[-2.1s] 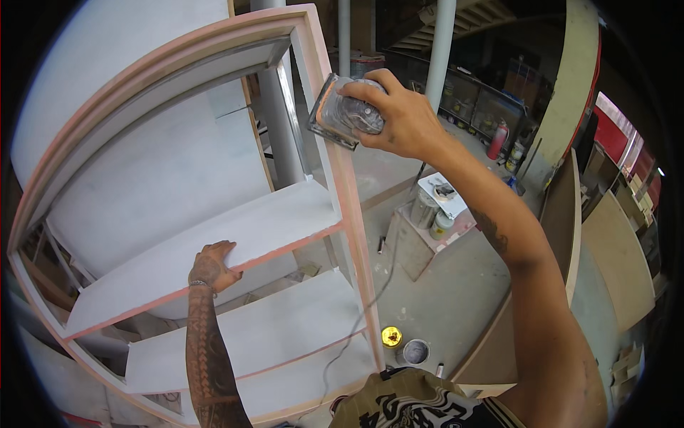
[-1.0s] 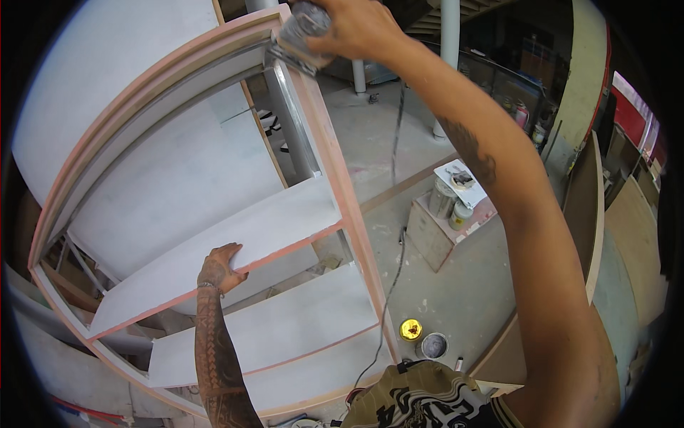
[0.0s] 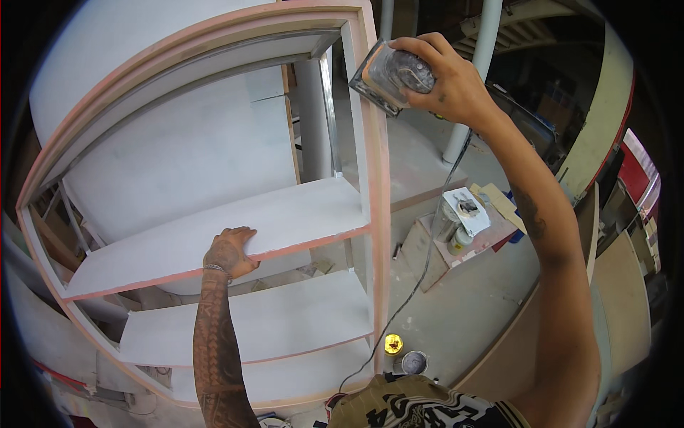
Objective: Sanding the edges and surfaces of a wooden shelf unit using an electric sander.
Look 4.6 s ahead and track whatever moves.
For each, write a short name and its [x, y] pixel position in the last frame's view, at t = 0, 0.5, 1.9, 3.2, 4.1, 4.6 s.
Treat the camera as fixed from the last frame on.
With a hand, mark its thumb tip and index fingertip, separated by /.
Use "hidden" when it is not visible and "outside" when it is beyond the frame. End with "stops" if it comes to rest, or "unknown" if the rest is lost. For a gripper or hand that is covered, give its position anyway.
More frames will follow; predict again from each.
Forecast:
grey and orange electric sander: [391, 77] [393, 90] [438, 187] [385, 42] [392, 303] [395, 204]
black power cord: [419, 280] [395, 288] [410, 306] [389, 247] [402, 358] [425, 307]
right hand: [412, 94]/[397, 49] [412, 105]/[402, 62] [445, 185]/[446, 156] [412, 29]/[402, 25] [402, 296]/[404, 279] [414, 196]/[405, 177]

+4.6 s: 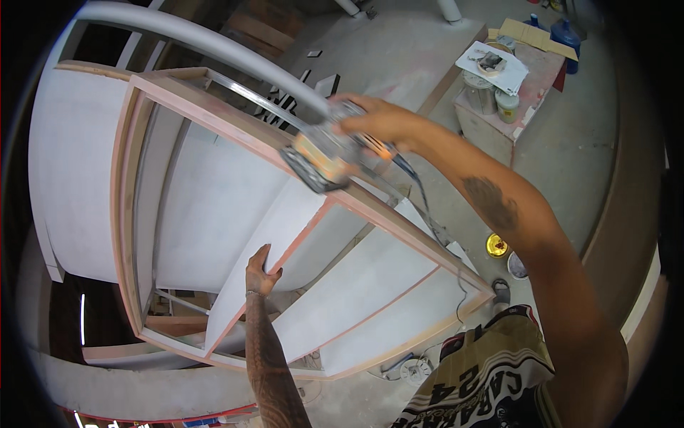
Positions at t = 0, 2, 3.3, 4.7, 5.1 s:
grey and orange electric sander: [331, 150] [504, 300] hidden [394, 272] [394, 267]
black power cord: [438, 238] [452, 295] [445, 364] [427, 321] [418, 326]
left hand: [278, 270]/[267, 245] [257, 262]/[246, 250] [403, 406]/[402, 403] [385, 401]/[383, 395] [382, 395]/[381, 391]
right hand: [335, 132]/[331, 110] [513, 290]/[515, 290] [578, 244]/[546, 251] [399, 288]/[415, 266] [398, 284]/[413, 262]

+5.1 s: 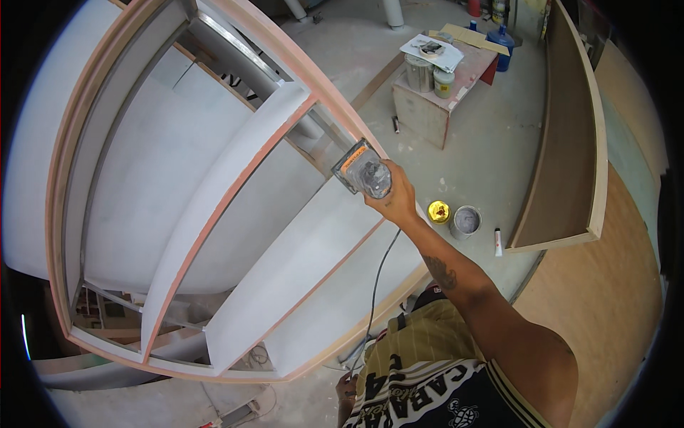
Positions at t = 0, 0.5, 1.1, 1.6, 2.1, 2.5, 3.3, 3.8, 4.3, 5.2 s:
grey and orange electric sander: [362, 171] [355, 167] [344, 172] [361, 184] [329, 150] [319, 138] [316, 129] [356, 166] [355, 168] [341, 157]
black power cord: [375, 289] [370, 280] [363, 291] [363, 297] [361, 290] [354, 282] [362, 274] [371, 288] [371, 291] [368, 284]
left hand: [355, 374]/[351, 371] [363, 362]/[357, 359] [348, 371]/[344, 371] [339, 368]/[335, 367] [346, 370]/[343, 369] [349, 359]/[346, 357] [357, 360]/[352, 358] [359, 363]/[355, 362] [353, 364]/[350, 363] [357, 354]/[354, 354]
right hand: [368, 193]/[383, 161] [359, 190]/[377, 150] [350, 196]/[363, 160] [365, 206]/[377, 177] [335, 174]/[347, 138] [326, 166]/[342, 126] [322, 152]/[338, 111] [361, 188]/[376, 156] [361, 191]/[375, 158] [345, 179]/[359, 143]

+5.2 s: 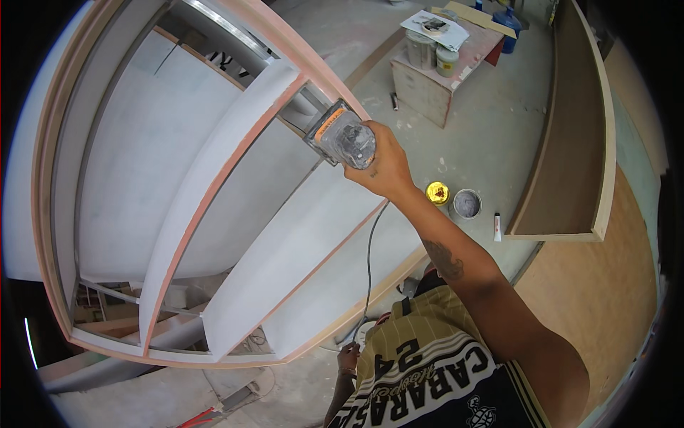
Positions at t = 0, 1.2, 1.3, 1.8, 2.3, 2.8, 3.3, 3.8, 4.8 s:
grey and orange electric sander: [342, 137] [373, 174] [372, 174] [331, 134] [334, 132] [315, 114] [362, 161] [380, 182] [368, 172]
black power cord: [369, 270] [371, 280] [371, 280] [360, 271] [359, 270] [360, 262] [372, 279] [374, 287] [365, 281]
right hand: [347, 162]/[364, 121] [379, 198]/[392, 165] [378, 197]/[390, 165] [342, 163]/[356, 121] [343, 159]/[357, 118] [323, 142]/[340, 96] [369, 186]/[382, 150] [384, 206]/[397, 175] [374, 200]/[387, 166]

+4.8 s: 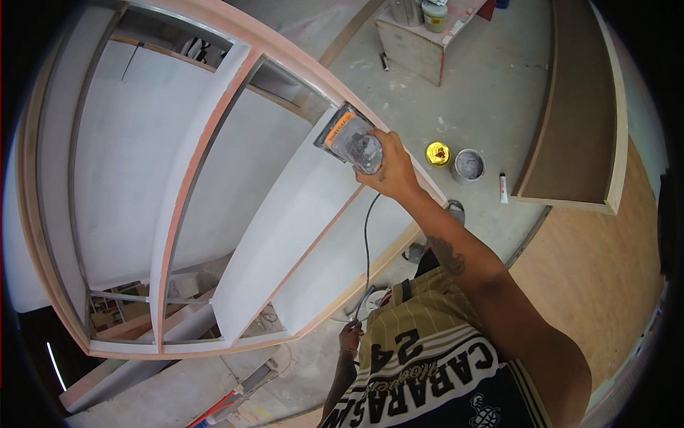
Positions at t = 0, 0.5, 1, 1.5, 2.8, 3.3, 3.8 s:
grey and orange electric sander: [351, 139] [354, 139] [326, 119] [333, 125] [365, 149] [387, 169] [391, 170]
black power cord: [367, 253] [368, 253] [363, 249] [367, 250] [368, 259] [379, 269] [378, 266]
right hand: [361, 169]/[372, 130] [365, 169]/[375, 131] [337, 151]/[348, 106] [343, 156]/[356, 112] [376, 178]/[386, 141] [395, 193]/[406, 162] [399, 195]/[409, 166]

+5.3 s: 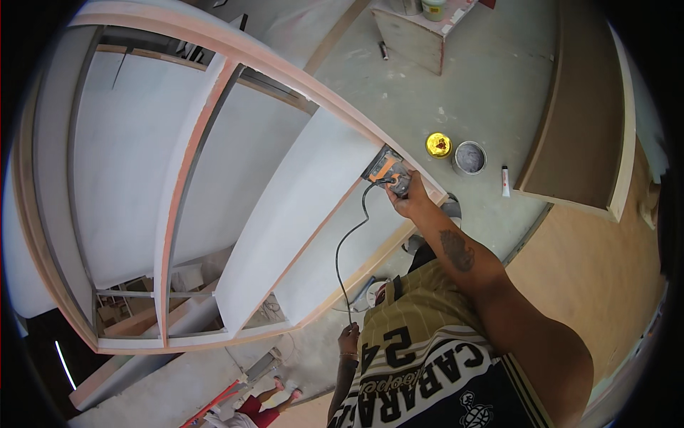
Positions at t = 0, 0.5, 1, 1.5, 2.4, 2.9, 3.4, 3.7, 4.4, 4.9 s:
grey and orange electric sander: [389, 172] [377, 169] [375, 167] [370, 161] [374, 166] [367, 157] [345, 156] [344, 148] [345, 143] [341, 137]
black power cord: [339, 248] [330, 246] [336, 248] [331, 246] [329, 247] [330, 246] [321, 248] [328, 241] [325, 239] [325, 235]
left hand: [355, 324]/[355, 322] [361, 320]/[360, 319] [365, 320]/[364, 319] [364, 318]/[362, 317] [362, 318]/[361, 316] [369, 318]/[367, 317] [371, 319]/[370, 317] [371, 318]/[369, 316] [371, 314]/[369, 314] [369, 313]/[368, 312]
right hand: [411, 169]/[396, 171] [400, 165]/[386, 166] [397, 165]/[381, 165] [394, 159]/[377, 159] [401, 163]/[385, 165] [391, 150]/[378, 153] [379, 148]/[362, 153] [375, 142]/[357, 145] [375, 135]/[356, 140] [375, 129]/[353, 134]

